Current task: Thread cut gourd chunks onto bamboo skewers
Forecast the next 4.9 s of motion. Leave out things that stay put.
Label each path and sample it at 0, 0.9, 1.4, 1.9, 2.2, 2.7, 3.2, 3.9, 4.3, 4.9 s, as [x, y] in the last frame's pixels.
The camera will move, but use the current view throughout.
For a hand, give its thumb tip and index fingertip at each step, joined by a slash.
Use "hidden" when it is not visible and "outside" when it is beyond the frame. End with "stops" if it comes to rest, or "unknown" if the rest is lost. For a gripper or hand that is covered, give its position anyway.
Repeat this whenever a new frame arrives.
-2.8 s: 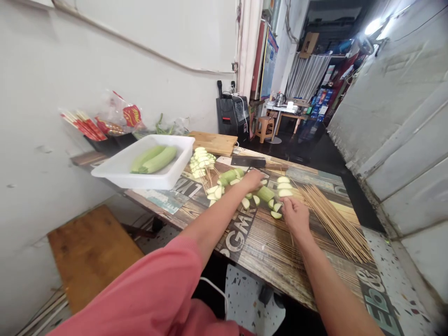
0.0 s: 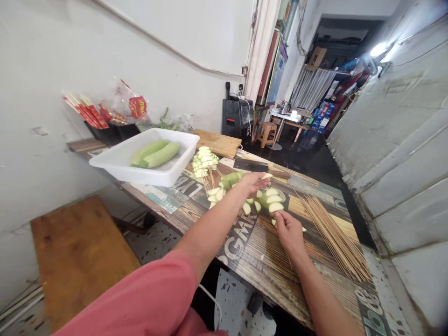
bamboo skewer with gourd chunks: [276, 207] [276, 207] [277, 208] [277, 206] [278, 207] [277, 207] [278, 207] [278, 208] [283, 205] [290, 201]
cut gourd chunk: [267, 175] [268, 177] [269, 179] [272, 177] [273, 178] [273, 180] [274, 181] [275, 183] [279, 182] [282, 180]
left hand: [265, 174]/[266, 175] [267, 176]/[267, 175] [269, 177]/[268, 177] [271, 174]/[272, 175] [271, 174]/[272, 176] [271, 177]/[272, 178] [272, 178]/[273, 179] [275, 181]/[275, 181] unknown
right hand: [276, 214]/[271, 217] [276, 212]/[271, 217] [276, 212]/[271, 216] [277, 211]/[272, 215] [276, 211]/[271, 215] [276, 212]/[271, 216] [277, 212]/[271, 216] [277, 212]/[272, 215] [281, 210]/[275, 213] [292, 209]/[291, 210]

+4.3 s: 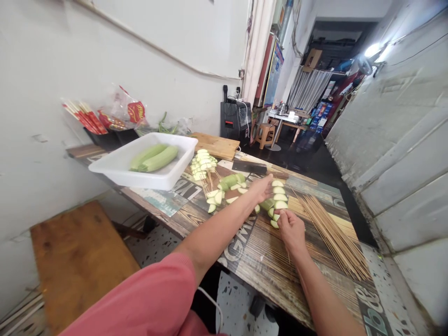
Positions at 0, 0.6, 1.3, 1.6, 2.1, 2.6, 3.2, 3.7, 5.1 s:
bamboo skewer with gourd chunks: [281, 205] [288, 202] [290, 203] [282, 205] [278, 206] [278, 205] [276, 207] stops
cut gourd chunk: [277, 183] [280, 180] [281, 181] [276, 184] [269, 184] [272, 184] [268, 186] stops
cut gourd chunk: hidden hidden [256, 188] [260, 176] [265, 174] [262, 174] [259, 177] [262, 177] [265, 179]
right hand: [280, 210]/[274, 214] [290, 209]/[290, 210] [290, 207]/[289, 209] [282, 207]/[278, 214] [278, 210]/[273, 217] [279, 210]/[274, 216] [276, 212]/[272, 219] stops

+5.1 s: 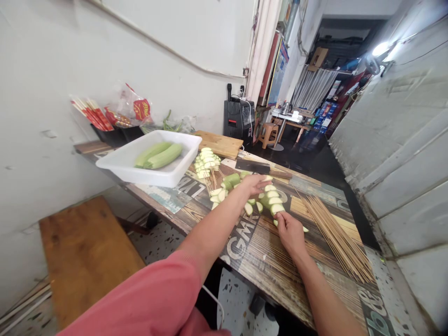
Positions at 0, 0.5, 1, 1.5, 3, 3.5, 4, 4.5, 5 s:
bamboo skewer with gourd chunks: [277, 209] [277, 209] [277, 209] [277, 209] [276, 209] [277, 209] [279, 205] [286, 200] [287, 195]
cut gourd chunk: [270, 188] [270, 188] [270, 189] [270, 188] [272, 188] [273, 189] [274, 184] [282, 178] [285, 172]
cut gourd chunk: [268, 178] [268, 178] [268, 180] [269, 180] [272, 182] [272, 180] [273, 177] [281, 170] [283, 164]
right hand: [278, 214]/[274, 221] [278, 215]/[274, 220] [278, 215]/[274, 220] [277, 215]/[271, 220] [275, 215]/[270, 221] [277, 215]/[271, 219] [278, 211]/[275, 213] [283, 208]/[282, 208] [287, 209]/[284, 206]

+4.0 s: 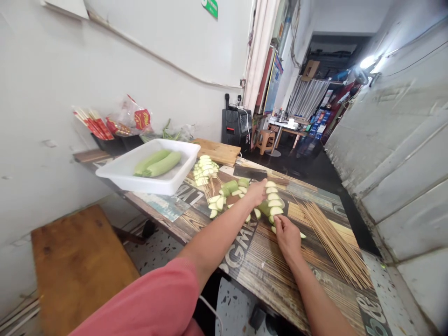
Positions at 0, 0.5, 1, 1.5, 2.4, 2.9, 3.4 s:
bamboo skewer with gourd chunks: [277, 211] [283, 207] [284, 201] [291, 201] [282, 204] stops
cut gourd chunk: [272, 190] [279, 184] [282, 179] [289, 179] [278, 182] [275, 184] [274, 183]
cut gourd chunk: [270, 184] [277, 177] [279, 171] [288, 172] [275, 175] stops
left hand: [268, 177]/[271, 184] [277, 176]/[281, 178] [281, 181]/[284, 185] [294, 195]/[291, 198] [277, 176]/[279, 181] [277, 180]/[278, 183] unknown
right hand: [276, 217]/[273, 220] [281, 215]/[280, 214] [284, 215]/[281, 212] [289, 215]/[286, 211] [283, 217]/[279, 213] stops

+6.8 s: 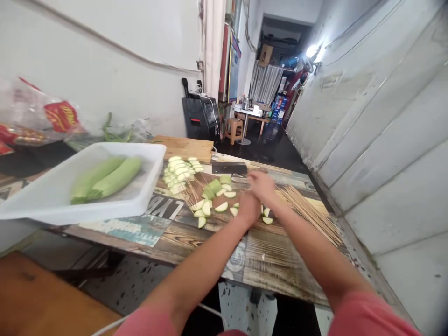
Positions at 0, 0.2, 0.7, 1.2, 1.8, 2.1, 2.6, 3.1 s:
bamboo skewer: hidden hidden hidden [304, 210] [302, 201] [299, 198] [271, 204] [266, 211]
cut gourd chunk: hidden hidden hidden hidden [251, 191] [244, 178] stops
right hand: [252, 177]/[252, 180] [308, 204]/[308, 206] [309, 213]/[307, 215] [308, 209]/[307, 210] [302, 207]/[297, 200] [302, 208]/[296, 201] [277, 215]/[270, 206] [270, 219]/[264, 211]

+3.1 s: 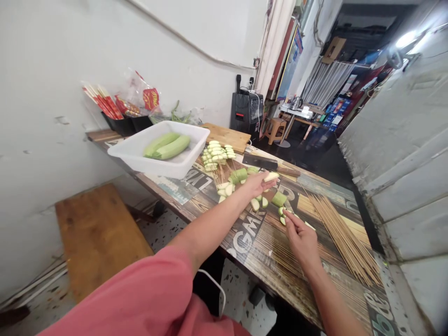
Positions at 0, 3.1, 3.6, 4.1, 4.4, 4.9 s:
bamboo skewer: [285, 211] hidden [275, 213] [291, 212] [301, 212] [299, 215]
cut gourd chunk: [272, 176] [273, 183] [279, 188] [289, 199] [305, 198] [302, 198]
left hand: [269, 172]/[271, 173] [273, 179]/[272, 180] [278, 183]/[276, 185] [291, 195]/[289, 198] [269, 181]/[271, 181] [260, 187]/[262, 184]

